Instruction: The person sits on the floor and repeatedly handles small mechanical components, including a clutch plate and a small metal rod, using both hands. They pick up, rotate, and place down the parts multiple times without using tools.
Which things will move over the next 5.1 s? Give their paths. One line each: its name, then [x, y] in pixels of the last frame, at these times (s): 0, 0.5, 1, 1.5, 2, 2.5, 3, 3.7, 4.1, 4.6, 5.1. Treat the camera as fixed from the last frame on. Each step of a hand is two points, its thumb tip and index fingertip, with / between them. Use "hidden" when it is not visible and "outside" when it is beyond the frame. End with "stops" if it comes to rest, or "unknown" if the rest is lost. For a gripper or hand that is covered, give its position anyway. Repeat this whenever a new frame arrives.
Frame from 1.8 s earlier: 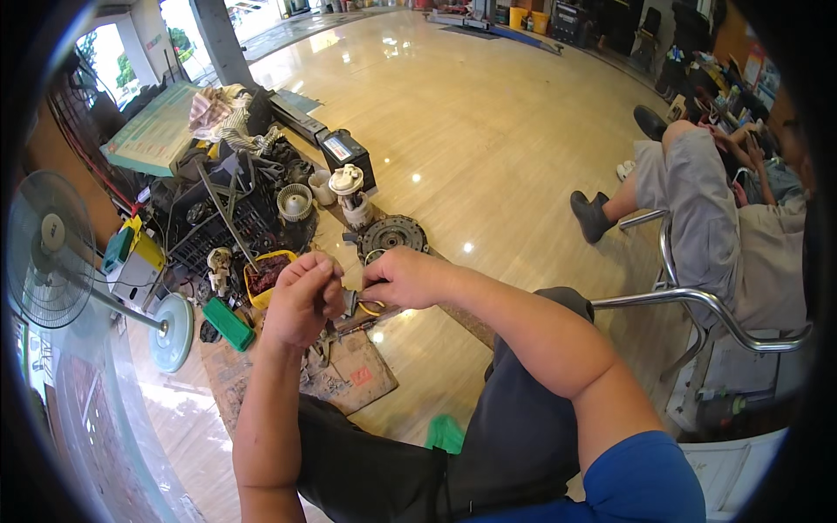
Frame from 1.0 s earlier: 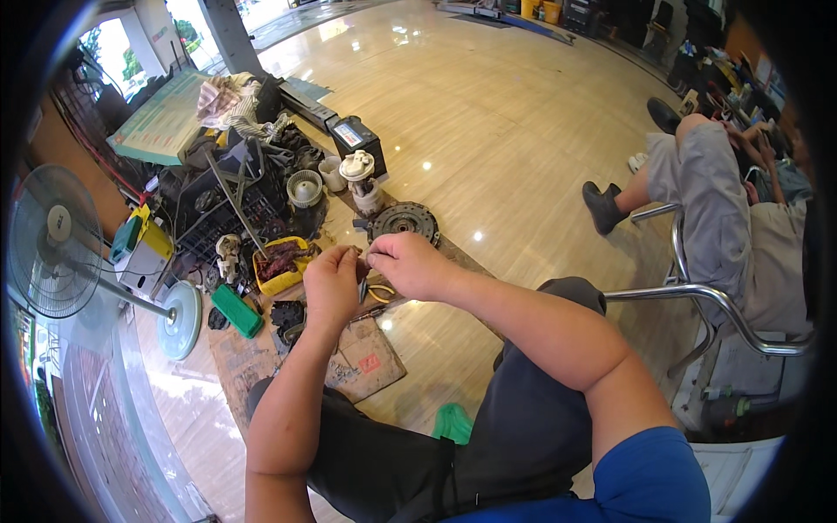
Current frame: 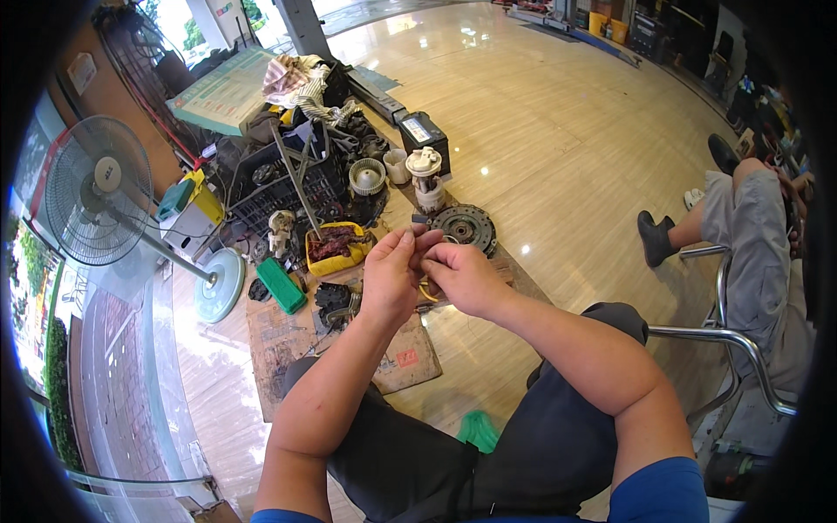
thin copper wire: [418, 248] [409, 247] [400, 250] [438, 273] [429, 241] [420, 243] [399, 248] [447, 272] [438, 266] [426, 237] [411, 222]
left hand: [407, 231]/[422, 226] [393, 224]/[406, 218] [373, 217]/[387, 215] [436, 282]/[443, 284] [424, 243]/[432, 239] [412, 230]/[418, 221] [376, 216]/[394, 210] [438, 273]/[443, 275] [434, 276]/[436, 272] [422, 233]/[426, 221] [374, 212]/[387, 210]
right hand: [423, 264]/[421, 273] [418, 266]/[417, 274] [417, 271]/[420, 272] [444, 270]/[447, 268] [436, 252]/[437, 257] [424, 262]/[420, 270] [413, 268]/[408, 266] [447, 270]/[450, 263] [443, 260]/[451, 259] [430, 252]/[430, 261] [452, 227]/[446, 222]

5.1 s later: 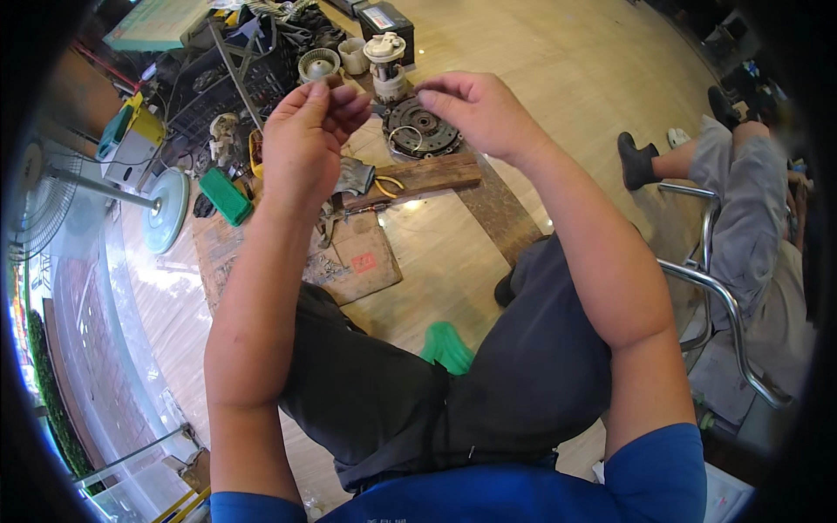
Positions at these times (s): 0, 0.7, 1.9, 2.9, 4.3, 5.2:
thin copper wire: [366, 94] [313, 124] [189, 78] [122, 188] [478, 92] [123, 202]
left hand: [318, 82]/[335, 81] [268, 76]/[289, 73] [137, 45]/[135, 47] [113, 204]/[116, 198] [122, 190]/[120, 192] [115, 219]/[114, 224]
right hand: [421, 100]/[413, 97] [446, 268]/[438, 226] [481, 185]/[448, 172] [629, 104]/[627, 115] [569, 89]/[566, 98] [660, 145]/[664, 149]

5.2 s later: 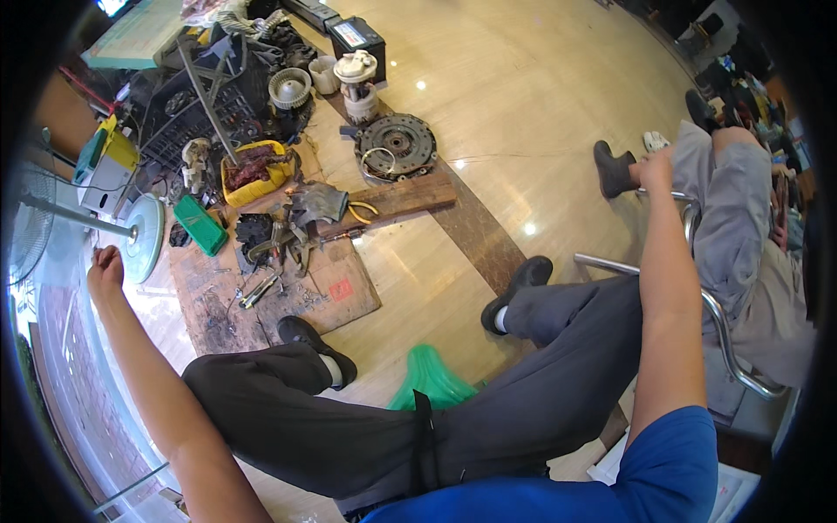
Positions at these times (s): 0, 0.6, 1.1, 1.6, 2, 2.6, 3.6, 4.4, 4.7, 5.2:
thin copper wire: [98, 246] [305, 96] [302, 94] [307, 82] [312, 82] [310, 90] [358, 133] [328, 103] [320, 107] [328, 99]
left hand: [95, 250]/[94, 255] [274, 73]/[292, 74] [266, 73]/[288, 61] [284, 70]/[300, 54] [288, 69]/[302, 54] [277, 69]/[296, 55] [358, 150]/[368, 150] [313, 89]/[325, 84] [300, 83]/[318, 77] [307, 78]/[322, 71]
right hand: [641, 158]/[645, 161] [339, 121]/[348, 93] [337, 115]/[341, 114] [337, 104]/[338, 111] [343, 107]/[342, 113] [340, 125]/[339, 124] [365, 124]/[369, 129] [335, 124]/[333, 132] [332, 125]/[332, 140] [341, 119]/[345, 119]

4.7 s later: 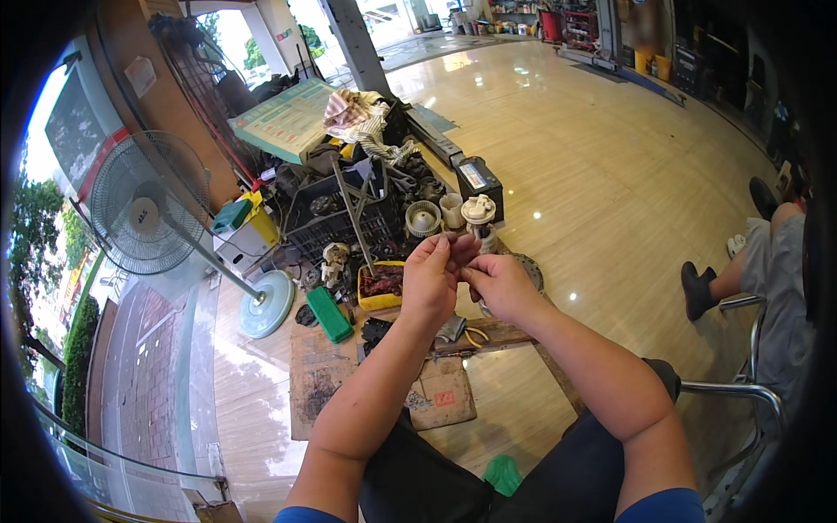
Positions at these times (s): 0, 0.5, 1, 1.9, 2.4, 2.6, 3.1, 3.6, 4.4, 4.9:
thin copper wire: [455, 258] [460, 253] [465, 252] [452, 251] [448, 251] [469, 258] [481, 268] [468, 257] [451, 260] [468, 260]
left hand: [443, 238]/[454, 235] [448, 237]/[458, 233] [457, 239]/[470, 235] [429, 231]/[440, 225] [422, 229]/[433, 224] [453, 245]/[466, 246] [475, 278]/[480, 278] [456, 246]/[466, 237] [436, 236]/[446, 230] [448, 245]/[462, 245]
right hand: [462, 272]/[461, 281] [468, 268]/[470, 266] [462, 268]/[476, 236] [467, 263]/[470, 257] [471, 272]/[472, 270] [480, 273]/[482, 271] [486, 261]/[495, 264] [475, 271]/[472, 278] [464, 279]/[464, 286] [481, 290]/[482, 287]

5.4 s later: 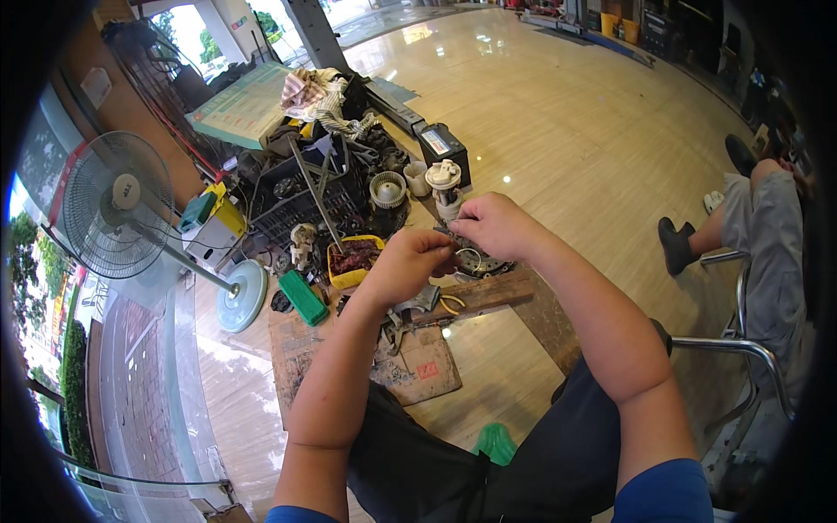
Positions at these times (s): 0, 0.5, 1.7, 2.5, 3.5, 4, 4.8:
thin copper wire: [451, 237] [426, 220] [376, 221] [433, 239] [417, 225] [419, 224] [439, 218]
left hand: [448, 249]/[457, 248] [414, 205]/[427, 199] [347, 199]/[359, 194] [418, 231]/[432, 236] [403, 206]/[417, 196] [412, 206]/[422, 199] [432, 212]/[446, 204]
right hand: [450, 227]/[464, 233] [430, 235]/[427, 244] [441, 274]/[432, 252] [439, 246]/[448, 248] [428, 242]/[429, 252] [425, 245]/[425, 222] [437, 242]/[429, 219]

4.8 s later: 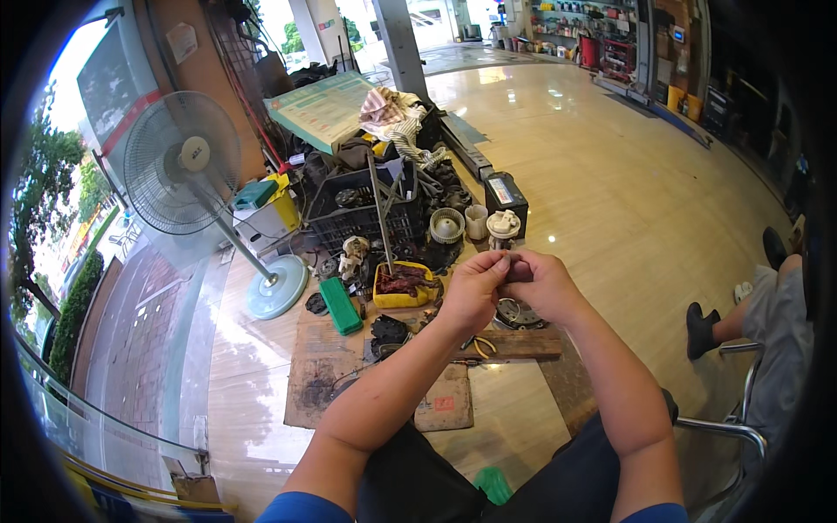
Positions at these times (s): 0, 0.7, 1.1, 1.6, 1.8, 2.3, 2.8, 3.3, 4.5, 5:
thin copper wire: [507, 265] [524, 268] [512, 262] [508, 259] [509, 258] [523, 266] [532, 268] [543, 269] [545, 272] [535, 269]
left hand: [503, 259]/[517, 255] [516, 268]/[529, 265] [507, 259]/[520, 256] [501, 255]/[514, 252] [501, 254]/[513, 251] [518, 252]/[526, 253] [530, 256]/[536, 259] [537, 260]/[543, 264] [541, 273]/[544, 279] [529, 256]/[536, 260]
right hand: [501, 286]/[497, 264] [509, 282]/[508, 268] [502, 283]/[500, 266] [503, 289]/[500, 271] [503, 288]/[500, 267] [514, 293]/[508, 273] [516, 283]/[515, 278] [531, 275]/[526, 278] [530, 278]/[527, 271] [520, 281]/[520, 276]

